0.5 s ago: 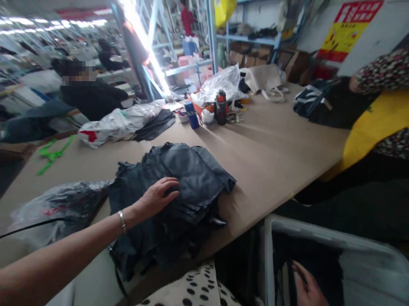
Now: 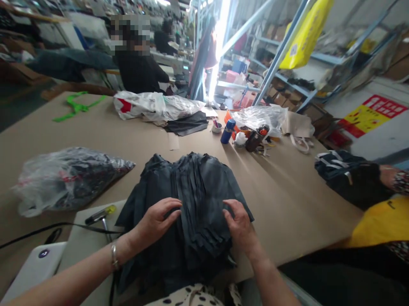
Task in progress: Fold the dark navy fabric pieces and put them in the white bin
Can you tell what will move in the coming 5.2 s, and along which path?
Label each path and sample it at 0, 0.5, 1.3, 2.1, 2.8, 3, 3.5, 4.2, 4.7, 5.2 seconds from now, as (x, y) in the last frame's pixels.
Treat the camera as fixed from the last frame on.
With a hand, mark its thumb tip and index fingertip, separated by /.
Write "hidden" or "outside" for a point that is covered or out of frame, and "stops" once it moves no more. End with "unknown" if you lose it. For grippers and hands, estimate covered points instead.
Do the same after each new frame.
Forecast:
stack of dark navy fabric pieces: (189, 212) (194, 209) hidden (161, 216) (158, 213) stops
navy fabric pouch with grey strap 1: hidden hidden hidden (236, 192) (235, 195) (235, 196) (241, 207) (192, 226) (246, 194) (219, 214)
left hand: (179, 212)/(182, 207) (209, 197)/(205, 181) unknown
right hand: (227, 210)/(224, 201) (232, 186)/(231, 185) unknown

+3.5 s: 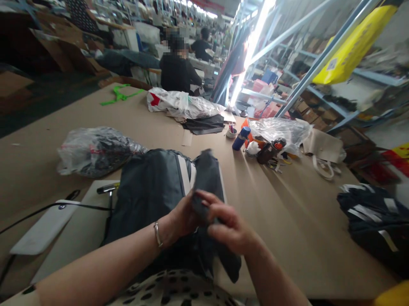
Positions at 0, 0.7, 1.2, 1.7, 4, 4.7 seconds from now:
navy fabric pouch with grey strap 1: (214, 212) (176, 220) (221, 203) (197, 218) (273, 211) (256, 238)
right hand: (216, 230)/(215, 231) (211, 202)/(209, 205) (246, 180)/(250, 185) (209, 232)/(221, 234) (279, 194)/(272, 201) (261, 205)/(261, 203)

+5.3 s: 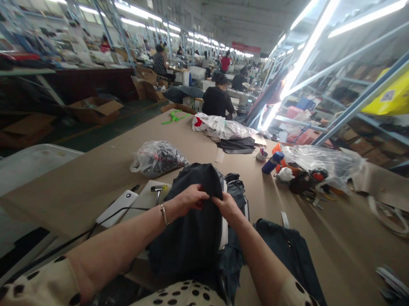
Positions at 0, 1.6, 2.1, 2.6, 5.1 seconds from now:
navy fabric pouch with grey strap 2: (192, 221) (238, 204) (316, 245) hidden (308, 301)
navy fabric pouch with grey strap 3: hidden hidden (197, 213) (201, 199) (235, 234)
left hand: (211, 198)/(212, 194) (235, 185)/(240, 186) (223, 185)/(224, 184) (234, 218)/(234, 206) (237, 184)/(240, 181)
right hand: (209, 197)/(207, 197) (253, 196)/(254, 198) (320, 228)/(306, 234) unknown

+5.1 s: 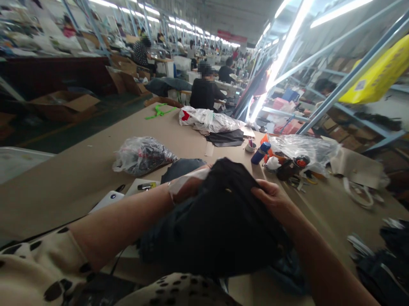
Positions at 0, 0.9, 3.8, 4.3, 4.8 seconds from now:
navy fabric pouch with grey strap 3: (220, 223) (278, 236) hidden hidden hidden
navy fabric pouch with grey strap 4: hidden (186, 206) (283, 241) (272, 251) (279, 246)
navy fabric pouch with grey strap 5: hidden hidden (181, 210) (186, 195) (186, 212)
left hand: (224, 175)/(226, 172) (210, 190)/(209, 189) (209, 180)/(210, 181) (217, 208)/(220, 198) (207, 196)/(209, 194)
right hand: (252, 189)/(247, 192) (216, 191)/(215, 196) (289, 208)/(290, 213) (285, 221)/(286, 215) (214, 190)/(212, 192)

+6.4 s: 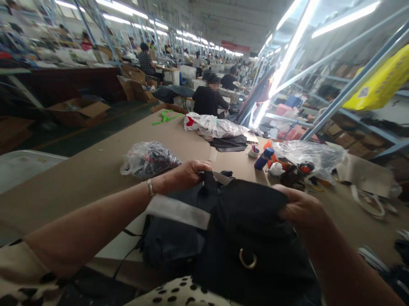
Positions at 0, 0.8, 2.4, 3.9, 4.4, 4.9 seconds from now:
navy fabric pouch with grey strap 5: (246, 238) (239, 216) (289, 259) (289, 259) (289, 259) hidden
navy fabric pouch with grey strap 6: hidden hidden (189, 215) (199, 219) (212, 231) (286, 259)
left hand: (206, 180)/(207, 185) (227, 176)/(227, 176) (215, 206)/(217, 205) (186, 182)/(186, 185) (219, 177)/(223, 178) (209, 201)/(211, 202)
right hand: (247, 215)/(238, 221) (265, 200)/(258, 196) (220, 205)/(222, 202) (206, 232)/(209, 248) (234, 189)/(237, 191) (310, 228)/(313, 224)

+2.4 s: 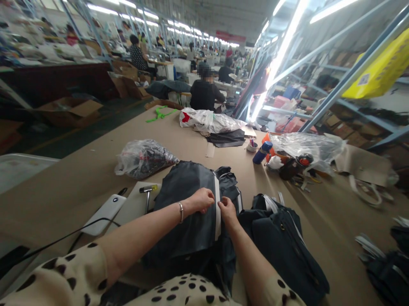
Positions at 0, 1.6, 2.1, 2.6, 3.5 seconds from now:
navy fabric pouch with grey strap 6: (187, 212) (195, 218) (208, 230) (285, 253) (285, 253)
navy fabric pouch with grey strap 7: hidden hidden hidden (182, 213) (174, 186)
left hand: (212, 204)/(214, 202) (179, 181)/(179, 184) (212, 176)/(218, 176) (206, 199)/(208, 200) (203, 189)/(201, 192)
right hand: (218, 202)/(220, 198) (202, 232)/(205, 249) (230, 186)/(233, 189) (308, 222)/(312, 217) (194, 204)/(188, 203)

